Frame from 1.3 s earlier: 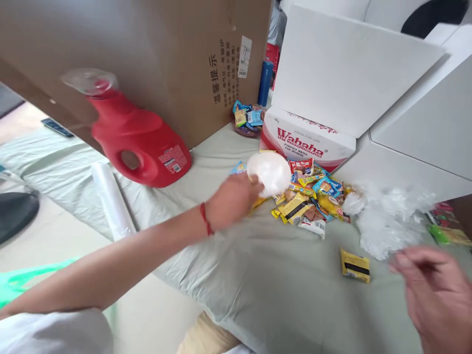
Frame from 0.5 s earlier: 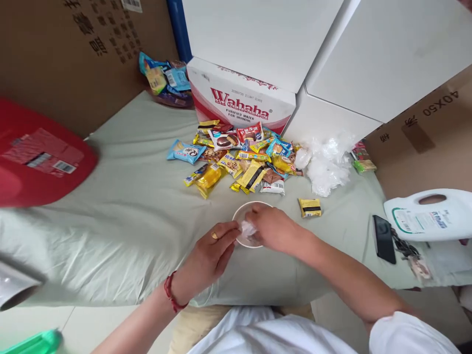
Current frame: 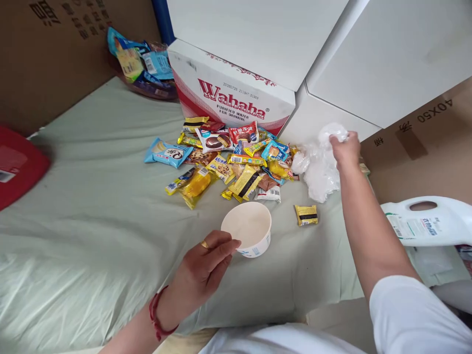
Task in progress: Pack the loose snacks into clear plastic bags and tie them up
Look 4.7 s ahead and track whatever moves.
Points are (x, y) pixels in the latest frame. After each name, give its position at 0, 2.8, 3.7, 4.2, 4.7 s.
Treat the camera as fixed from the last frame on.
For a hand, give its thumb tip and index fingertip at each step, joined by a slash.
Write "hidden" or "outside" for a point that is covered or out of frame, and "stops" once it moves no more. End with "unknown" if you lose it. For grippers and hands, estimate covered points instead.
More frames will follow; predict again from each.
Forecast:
white paper cup: (248, 229) (372, 153) stops
small crumpled plastic wad: (299, 162) (297, 177) hidden hidden hidden
translucent pink bowl: (150, 83) (150, 83) (150, 83) (158, 87) (134, 122)
bunch of assorted snack packets: (142, 62) (142, 62) (142, 62) (146, 63) (103, 100)
left hand: (226, 250)/(244, 246) (164, 278)/(169, 268) (112, 195)/(121, 191) (148, 88)/(143, 96) (113, 158)/(98, 152)
right hand: (328, 137)/(338, 133) (283, 183)/(288, 156) unknown

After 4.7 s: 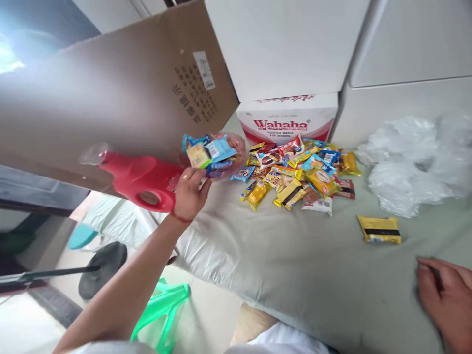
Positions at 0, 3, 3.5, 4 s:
translucent pink bowl: (220, 159) outside outside outside
bunch of assorted snack packets: (209, 152) (273, 164) stops
left hand: (215, 178)/(210, 176) (345, 234)/(344, 240) (350, 238)/(348, 241) (350, 243)/(347, 244)
right hand: (421, 273)/(414, 264) (458, 146)/outside unknown

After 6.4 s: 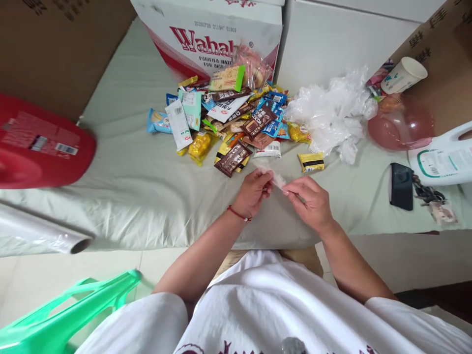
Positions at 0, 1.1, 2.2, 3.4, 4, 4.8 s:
clear plastic sheet: (276, 179) (276, 182) (269, 186) (249, 204) stops
left hand: (277, 169)/(270, 179) (258, 186)/(244, 179) (237, 188)/(234, 190) (215, 192)/(224, 199) (227, 192)/(223, 195) (210, 212)/(211, 216)
right hand: (289, 192)/(283, 188) (294, 179)/(293, 181) (313, 162)/(312, 160) (236, 181)/(236, 180) (233, 182)/(230, 177) (274, 205)/(278, 205)

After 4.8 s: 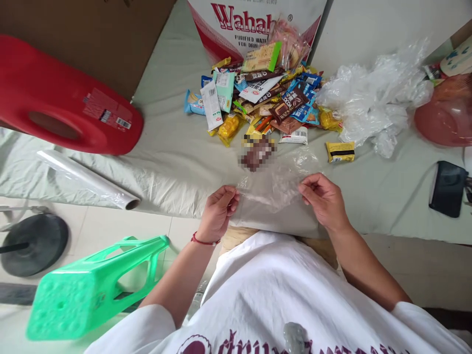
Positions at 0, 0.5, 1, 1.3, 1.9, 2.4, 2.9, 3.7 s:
clear plastic sheet: (274, 184) (300, 194) (303, 189) (279, 189) (294, 194) (298, 191) (295, 197) (294, 185)
dark brown snack bar: (257, 153) (257, 153) (257, 153) (257, 153) (257, 153) (257, 153) (252, 154) (286, 110)
left hand: (237, 188)/(235, 193) (290, 178)/(282, 176) (290, 176)/(285, 183) (240, 176)/(239, 184) (277, 185)/(282, 179) (277, 186)/(280, 171) (271, 186)/(273, 169) (275, 187)/(274, 166)
right hand: (298, 188)/(301, 189) (323, 215)/(323, 219) (292, 196)/(293, 190) (309, 180)/(310, 184) (320, 187)/(321, 187) (322, 186)/(318, 175) (279, 153)/(270, 153) (290, 113)/(280, 93)

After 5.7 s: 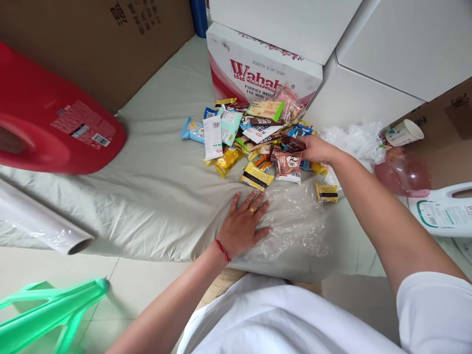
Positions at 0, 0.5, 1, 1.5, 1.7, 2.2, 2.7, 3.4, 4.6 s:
dark brown snack bar: hidden (290, 161) (282, 160) (283, 159) (289, 159) (277, 221) (281, 219) (279, 228) (284, 227)
left hand: (272, 228)/(270, 204) (272, 228)/(270, 204) (271, 228)/(270, 205) (274, 237)/(270, 204) (271, 246)/(269, 203) (268, 247)/(264, 200) (258, 247)/(252, 201) (257, 246)/(252, 201) (228, 235)/(229, 211)

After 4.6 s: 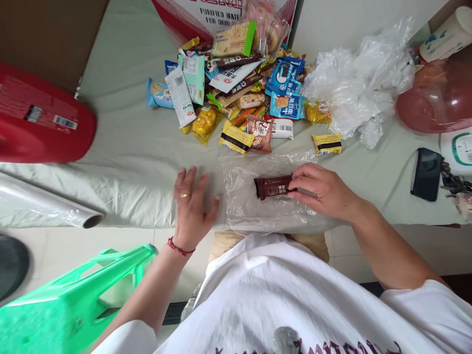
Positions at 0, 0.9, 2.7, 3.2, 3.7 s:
clear plastic sheet: (267, 192) (270, 193) (258, 190) (262, 195) (260, 199)
dark brown snack bar: (274, 186) (276, 183) (271, 190) (269, 192) (268, 193)
left hand: (217, 200)/(210, 177) (224, 197)/(228, 200) (232, 163)/(223, 146) (210, 195)/(207, 184) (202, 215)/(211, 224)
right hand: (292, 198)/(289, 193) (314, 196)/(310, 200) (289, 197)/(263, 199) (283, 209)/(268, 202) (284, 207)/(269, 202)

